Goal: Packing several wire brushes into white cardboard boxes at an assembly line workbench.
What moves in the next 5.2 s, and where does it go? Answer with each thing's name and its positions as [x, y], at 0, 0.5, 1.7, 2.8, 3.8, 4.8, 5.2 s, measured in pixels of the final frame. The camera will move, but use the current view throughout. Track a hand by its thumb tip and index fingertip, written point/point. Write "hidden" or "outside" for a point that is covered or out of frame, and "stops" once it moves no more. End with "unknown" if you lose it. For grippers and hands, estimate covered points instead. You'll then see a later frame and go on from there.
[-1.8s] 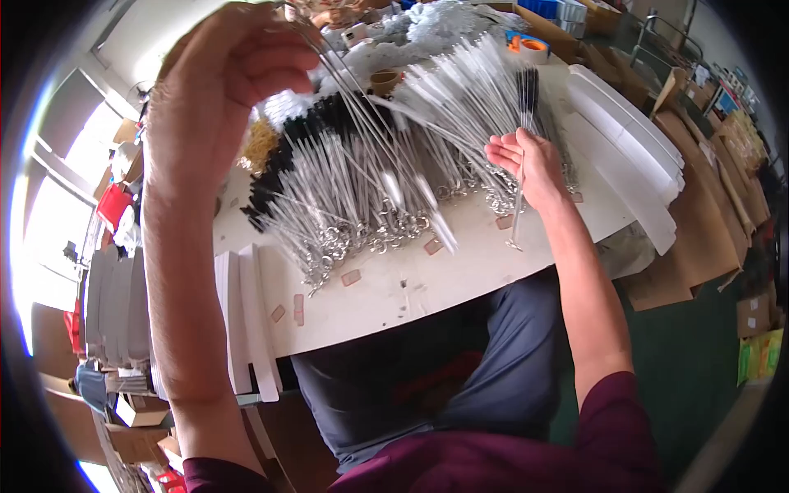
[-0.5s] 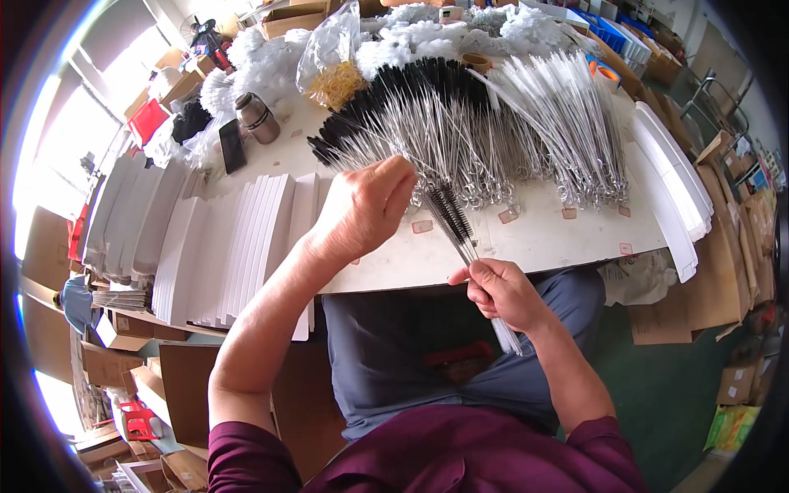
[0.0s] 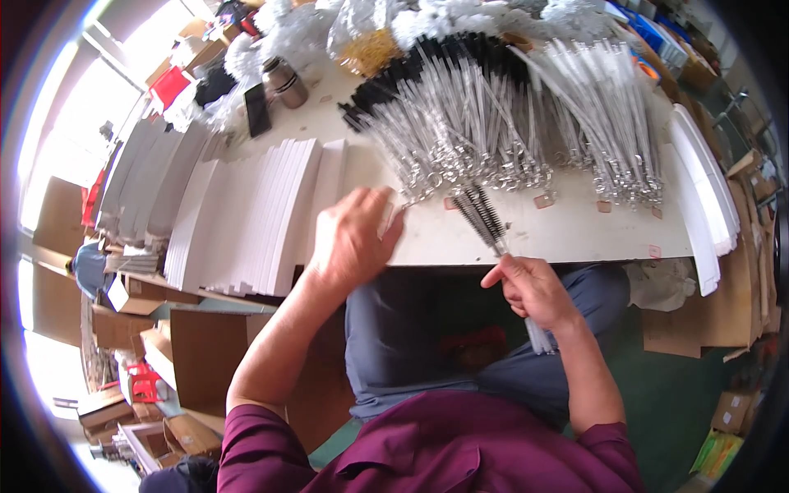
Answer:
bunch of black and white wire brushes: [503, 256] [490, 265] [426, 313] [455, 294] [496, 283] [481, 301] [477, 303]
long white cardboard box: [325, 197] [331, 217] [311, 198] [351, 227] [380, 321] [395, 326] [393, 327]
left hand: [398, 212]/[389, 193] [335, 240]/[311, 242] [323, 201]/[341, 184] [395, 250]/[412, 244] [425, 322]/[412, 300] [441, 328]/[433, 294] [436, 328]/[432, 295]
right hand: [504, 256]/[489, 287] [483, 277]/[476, 300] [436, 327]/[443, 357] [427, 311]/[440, 276] [523, 243]/[540, 233] [492, 276]/[486, 275] [485, 279]/[478, 276]

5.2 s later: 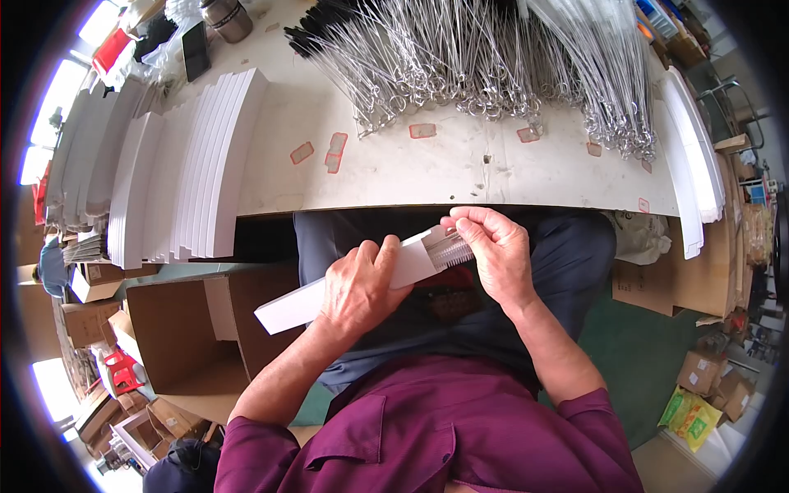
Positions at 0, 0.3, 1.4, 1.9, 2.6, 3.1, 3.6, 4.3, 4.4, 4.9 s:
long white cardboard box: [351, 282] [354, 284] [370, 284] [402, 267] [410, 270] stops
left hand: [401, 278]/[395, 240] [406, 279]/[398, 241] [420, 284]/[393, 241] [419, 286]/[399, 238] [427, 285]/[415, 237] [426, 288]/[420, 242] [426, 290]/[408, 236] [424, 287]/[407, 253] stops
right hand: [458, 221]/[449, 217] [445, 227]/[436, 212] [443, 268]/[425, 242] [449, 255]/[438, 225] [438, 259]/[430, 240] [437, 260]/[430, 242] [429, 266]/[424, 249] [424, 254]/[428, 259] stops

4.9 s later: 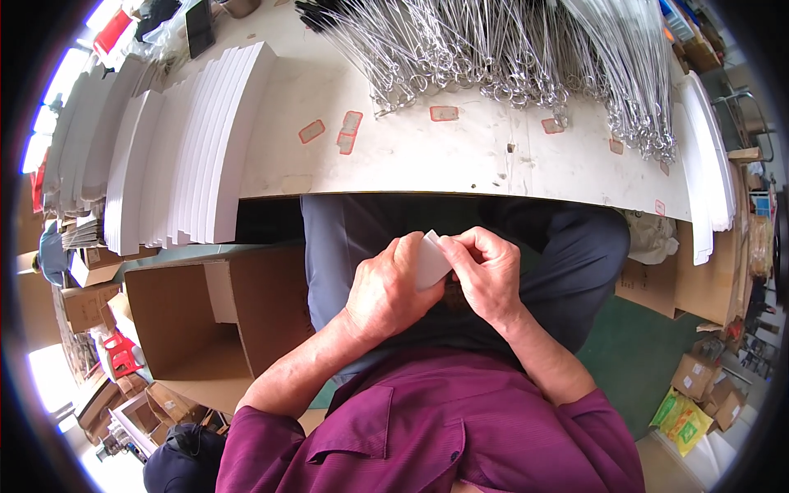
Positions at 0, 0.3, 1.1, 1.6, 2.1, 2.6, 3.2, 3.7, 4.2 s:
long white cardboard box: [427, 261] [427, 260] [380, 285] [148, 176] [127, 144] [126, 165] stops
long white cardboard box: hidden hidden hidden hidden hidden [718, 183] [691, 173] [694, 178] [708, 173]
left hand: [435, 276]/[420, 238] [437, 275]/[421, 233] [398, 294]/[390, 269] [158, 178]/[150, 174] [154, 144]/[144, 142] [353, 139]/[348, 117] [342, 134]/[343, 120] stops
right hand: [442, 244]/[442, 246] [429, 265]/[433, 225] [451, 223]/[448, 189] [478, 160]/[474, 154] [481, 163]/[478, 159] [631, 179]/[639, 172] [686, 234]/[704, 228] [687, 237]/[702, 233] [703, 241]/[716, 239]

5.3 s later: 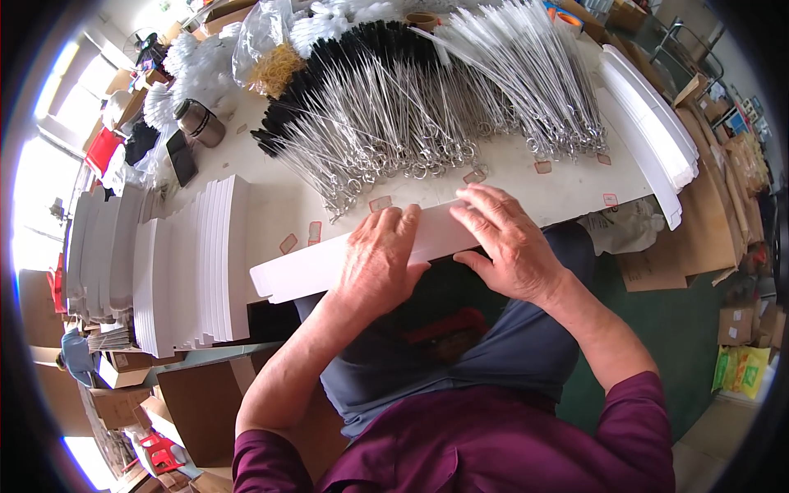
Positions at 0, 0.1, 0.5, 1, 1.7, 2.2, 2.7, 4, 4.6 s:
long white cardboard box: [367, 250] [369, 249] [365, 256] [367, 260] [369, 255] [382, 245] [379, 241] [392, 245] [381, 297]
left hand: [419, 264]/[414, 206] [414, 264]/[408, 206] [415, 263]/[417, 214] [412, 262]/[414, 219] [420, 259]/[414, 213] [402, 269]/[390, 218] [392, 265]/[379, 217] [352, 286]/[322, 241] [383, 323]/[365, 288]
right hand: [464, 255]/[458, 214] [475, 244]/[475, 207] [457, 247]/[467, 216] [462, 239]/[457, 232] [449, 251]/[453, 200] [456, 252]/[443, 207] [447, 250]/[433, 206] [461, 251]/[462, 203] [470, 265]/[457, 243]

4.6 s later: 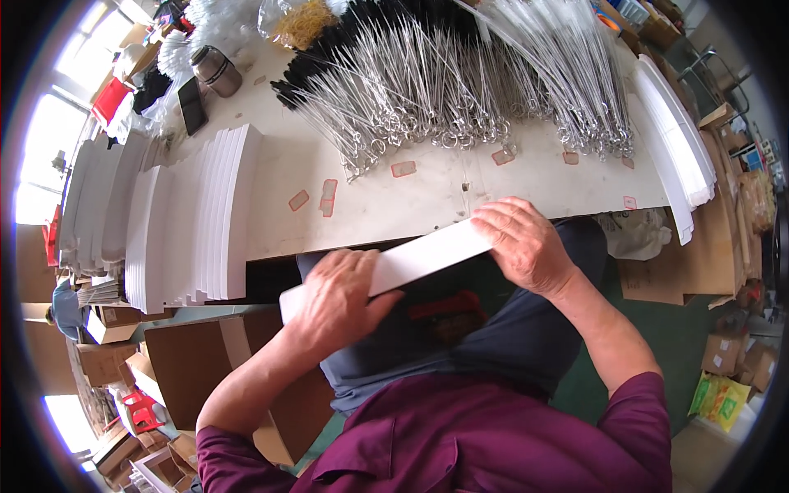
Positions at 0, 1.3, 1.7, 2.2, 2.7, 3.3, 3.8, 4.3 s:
long white cardboard box: [401, 265] [404, 291] [405, 294] [406, 297] [408, 297] [414, 291] [411, 291] [404, 288]
left hand: [390, 294]/[377, 255] [435, 300]/[411, 248] [431, 301]/[421, 256] [436, 300]/[420, 264] [433, 302]/[409, 258] [426, 304]/[409, 283] [427, 304]/[407, 274] [420, 298]/[400, 271]
right hand: [488, 245]/[478, 220] [428, 283]/[430, 283] [425, 288]/[426, 278] [426, 287]/[429, 257] [424, 281]/[424, 276] [429, 272]/[434, 281] [421, 289]/[421, 269] [410, 299]/[412, 264]

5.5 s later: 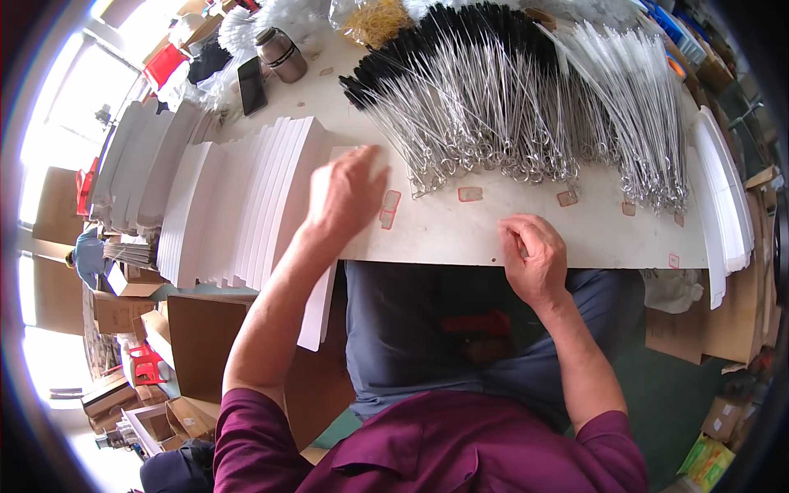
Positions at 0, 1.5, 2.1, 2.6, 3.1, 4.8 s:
bunch of black wire brushes: hidden [392, 135] [369, 120] [333, 87] [280, 75] [455, 228]
left hand: [385, 168]/[372, 157] [420, 178]/[416, 158] [393, 145]/[392, 144] [325, 77]/[335, 76] [191, 56]/[211, 47] [401, 76]/[419, 94]
right hand: [506, 231]/[506, 225] [503, 232]/[505, 228] [496, 229]/[497, 223] [399, 195]/[402, 155] [401, 185]/[407, 149] [455, 244]/[426, 218]

